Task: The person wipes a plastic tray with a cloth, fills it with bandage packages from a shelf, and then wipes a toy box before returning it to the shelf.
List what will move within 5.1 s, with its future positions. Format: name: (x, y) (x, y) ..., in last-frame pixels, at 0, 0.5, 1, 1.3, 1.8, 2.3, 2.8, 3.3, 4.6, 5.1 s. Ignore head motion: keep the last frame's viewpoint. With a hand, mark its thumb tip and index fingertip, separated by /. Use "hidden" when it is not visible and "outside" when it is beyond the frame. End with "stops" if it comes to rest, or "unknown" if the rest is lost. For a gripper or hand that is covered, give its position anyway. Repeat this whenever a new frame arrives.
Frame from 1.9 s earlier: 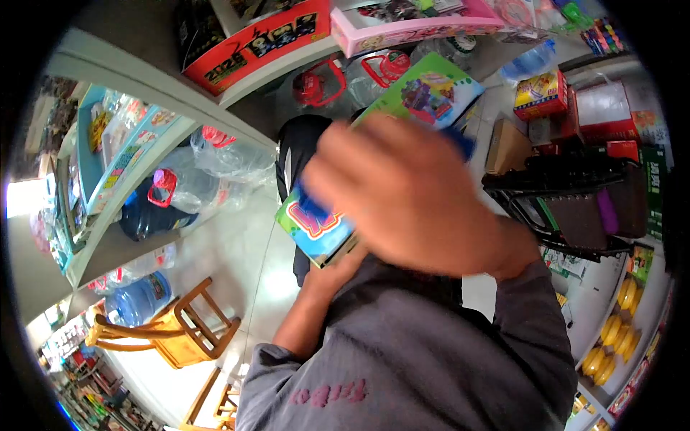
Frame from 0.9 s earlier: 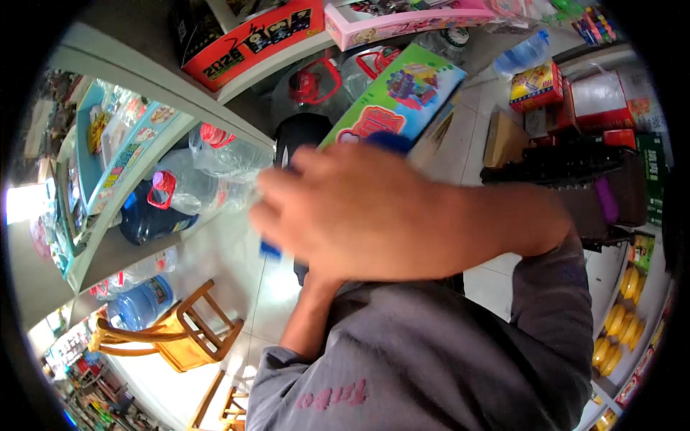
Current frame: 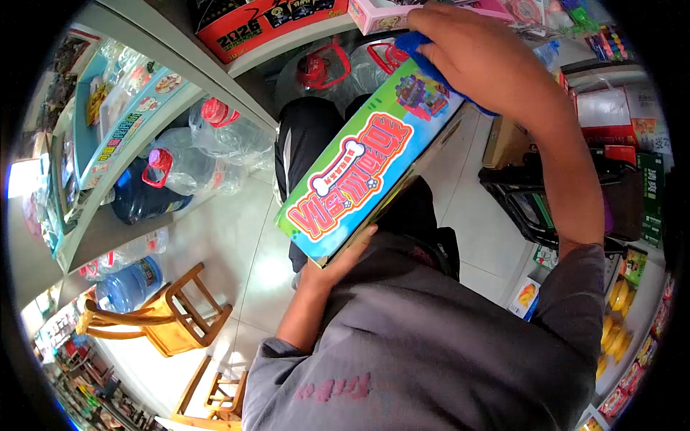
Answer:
green and blue toy box: (367, 164) (377, 113) (391, 112) (338, 192) (328, 153) (390, 160) (369, 177) (423, 135) (403, 148) (340, 195)
blue cloth: (420, 54) (378, 136) (357, 145) (292, 188) (461, 131) (453, 142) (362, 131) hidden (401, 148) (550, 141)
left hand: (370, 234)/(362, 210) (368, 230)/(358, 205) (372, 221)/(358, 195) (371, 220)/(354, 194) (308, 232)/(292, 196) (292, 268)/(208, 185) (362, 215)/(301, 159) (327, 208)/(276, 170) (330, 221)/(302, 177) (209, 229)/(216, 192)
right hand: (427, 53)/(420, 36) (312, 230)/(305, 211) (294, 234)/(288, 218) (325, 175)/(315, 156) (447, 177)/(444, 76) (459, 151)/(455, 98) (370, 144)/(388, 128) (360, 137)/(369, 127) (320, 199)/(328, 182) (569, 115)/(557, 102)

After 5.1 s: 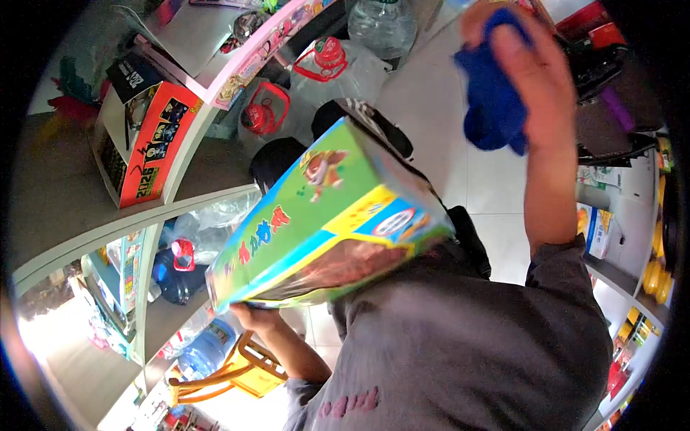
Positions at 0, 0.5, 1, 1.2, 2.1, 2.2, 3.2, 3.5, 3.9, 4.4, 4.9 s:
green and blue toy box: (329, 226) (324, 262) (324, 251) (331, 249) (334, 232) (322, 234) stops
blue cloth: (492, 92) (317, 195) (362, 209) (295, 159) (404, 215) (392, 195) (385, 186) (389, 184) stops
left hand: (227, 306)/(225, 271) (253, 283)/(266, 261) (255, 268)/(267, 249) (253, 272)/(265, 255) (252, 260)/(261, 250) (251, 259)/(257, 249) (248, 250)/(251, 242) (248, 251)/(250, 241) stops
right hand: (499, 38)/(477, 27) (317, 210)/(310, 192) (356, 221)/(355, 203) (296, 174)/(299, 160) (398, 206)/(389, 190) (387, 197)/(381, 180) (356, 182)/(350, 156) (361, 182)/(354, 158) (357, 175)/(354, 162) (359, 178)/(358, 162) (356, 181)/(359, 164)

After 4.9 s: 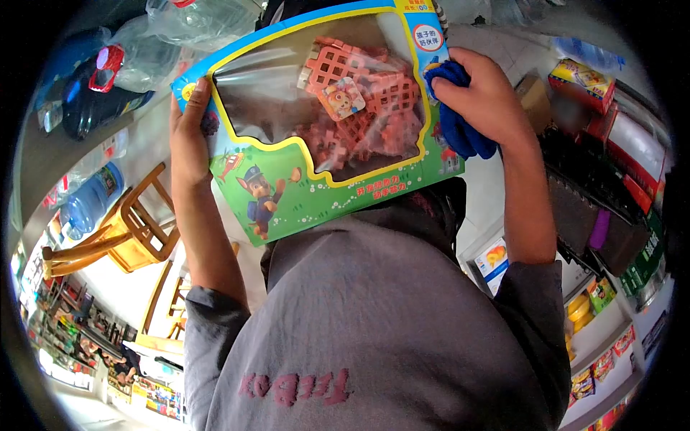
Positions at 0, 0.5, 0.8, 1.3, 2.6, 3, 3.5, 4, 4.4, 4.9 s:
green and blue toy box: (321, 112) (320, 116) (319, 116) (321, 111) (320, 114) (323, 113) (326, 118) (312, 99) (314, 97) (334, 85)
blue cloth: (457, 114) (457, 113) (457, 113) (453, 79) (455, 55) (462, 46) (474, 56) (495, 84) (484, 116) (298, 163)
left hand: (199, 82)/(198, 68) (199, 81)/(202, 68) (200, 78)/(200, 68) (202, 77)/(209, 73) (206, 82)/(207, 74) (205, 80)/(207, 71) (209, 74)/(214, 72) (193, 75)/(200, 68) (191, 66)/(197, 56) (221, 53)/(219, 48)
right hand: (428, 85)/(435, 71) (431, 83)/(434, 71) (426, 84)/(432, 69) (405, 29)/(445, 52) (399, 0)/(430, 26) outside/(435, 20) outside/(445, 27) (500, 27)/(494, 23) (473, 72)/(484, 70) (283, 171)/(283, 154)

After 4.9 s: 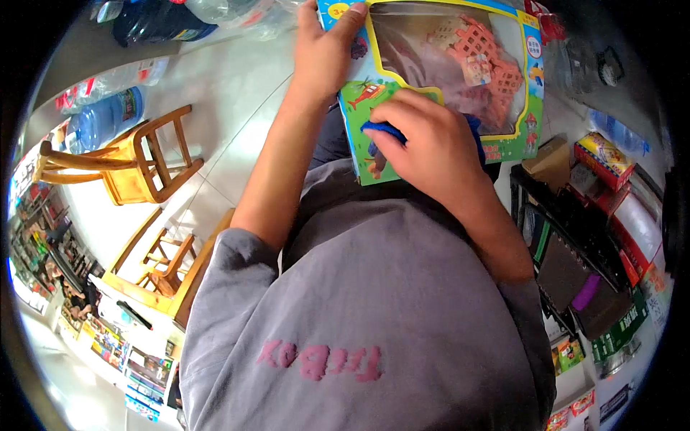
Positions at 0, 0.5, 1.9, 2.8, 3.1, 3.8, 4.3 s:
green and blue toy box: (440, 81) (432, 71) (437, 81) (445, 84) (443, 86) (470, 75) (649, 170)
blue cloth: (394, 131) (391, 138) (484, 170) (514, 151) (518, 151) (545, 169) (602, 243)
left hand: (357, 6)/(348, 2) (358, 10)/(342, 2) (368, 25)/(323, 12) (375, 17)/(346, 11) (374, 18)/(345, 12) (360, 24)/(339, 8) unknown
right hand: (376, 133)/(382, 118) (369, 103)/(376, 97) (484, 141)/(493, 139) (511, 128)/(520, 132) (523, 131)/(530, 139) (569, 158)/(573, 150) (594, 238)/(618, 194)

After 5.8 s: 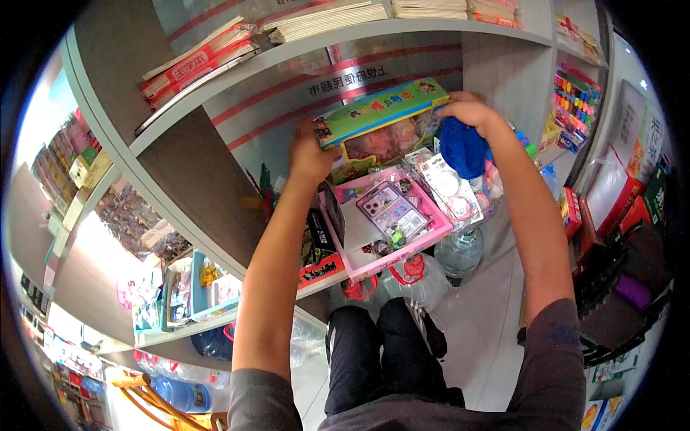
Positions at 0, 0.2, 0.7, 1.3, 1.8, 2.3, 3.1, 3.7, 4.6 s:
green and blue toy box: (383, 129) (385, 130) (386, 128) (380, 154) hidden hidden hidden hidden hidden
blue cloth: (461, 147) (476, 141) (520, 251) (476, 280) (442, 336) (437, 353) stops
left hand: (337, 149)/(312, 115) (342, 141)/(322, 111) (347, 124)/(326, 101) (395, 200)/(381, 218) (331, 416)/(369, 418) (305, 385)/(350, 407) (295, 371)/(337, 402) (296, 359)/(333, 390) (319, 370)/(337, 378)
right hand: (437, 114)/(437, 104) (456, 105)/(456, 96) (520, 209)/(520, 210) (477, 252)/(480, 241) (441, 317)/(443, 309) (435, 333)/(437, 325) (435, 336)/(436, 326) (432, 340)/(434, 330) (430, 343)/(434, 332)

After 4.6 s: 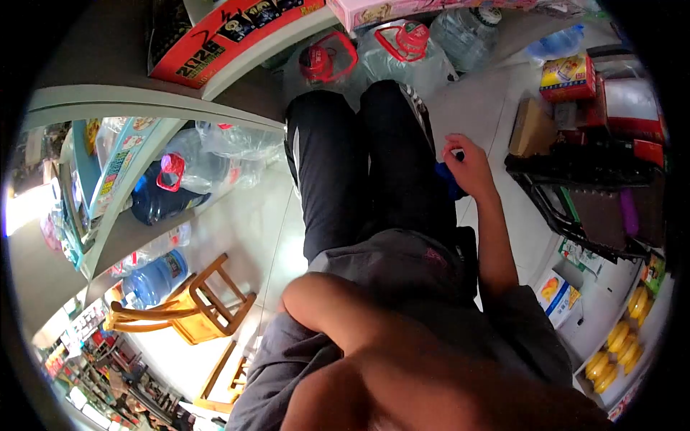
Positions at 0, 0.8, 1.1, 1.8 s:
blue cloth: (451, 178) (475, 168) (399, 71) (314, 85)
left hand: outside (334, 212)/(328, 190) (353, 190)/(318, 150) (341, 145)/(305, 117)
right hand: (444, 156)/(447, 141) (468, 141)/(470, 133) (427, 64)/(409, 59) (292, 57)/(298, 34)

